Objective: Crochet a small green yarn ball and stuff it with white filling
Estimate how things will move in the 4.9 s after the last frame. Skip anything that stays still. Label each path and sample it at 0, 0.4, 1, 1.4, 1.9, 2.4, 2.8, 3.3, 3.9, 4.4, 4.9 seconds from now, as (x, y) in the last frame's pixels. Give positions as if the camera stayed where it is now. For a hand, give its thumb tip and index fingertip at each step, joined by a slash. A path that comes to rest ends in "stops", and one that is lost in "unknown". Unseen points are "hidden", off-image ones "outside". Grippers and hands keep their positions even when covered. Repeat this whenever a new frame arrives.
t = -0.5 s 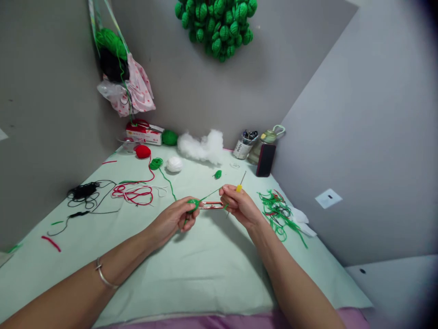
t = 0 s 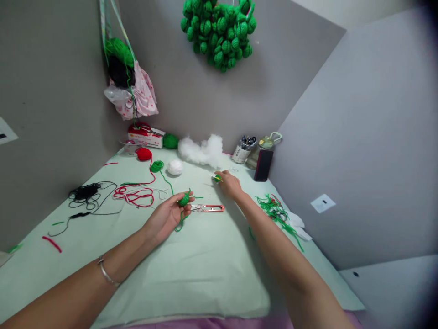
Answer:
yellow-handled crochet hook: (217, 177) (218, 193) (226, 191) (206, 207) (209, 203) (210, 205) (201, 209) (197, 217) (234, 177) (199, 196) (236, 165)
small green crocheted ball: (184, 199) (182, 200) (184, 203) (183, 206) (186, 205) (185, 201) (184, 204) (186, 216) (191, 202) (190, 194) (226, 163)
small green crocheted ball: (218, 179) (200, 198) (194, 202) (194, 205) (195, 199) (196, 200) (193, 204) (196, 224) (222, 188) hidden hidden
left hand: (184, 195)/(192, 194) (196, 205)/(190, 196) (198, 200)/(198, 197) (198, 202)/(193, 208) (185, 191)/(192, 199) (198, 205)/(196, 195) (199, 207)/(193, 203) (199, 224)/(201, 222) (194, 202)/(189, 205) (191, 196)/(191, 193) (182, 189)/(182, 191)
right hand: (218, 181)/(214, 175) (204, 192)/(205, 204) (208, 192)/(209, 188) (190, 209)/(189, 204) (196, 205)/(192, 193) (196, 207)/(193, 197) (197, 210)/(192, 204) (186, 241)/(178, 204) (224, 178)/(222, 186) (190, 199)/(196, 205) (225, 165)/(226, 165)

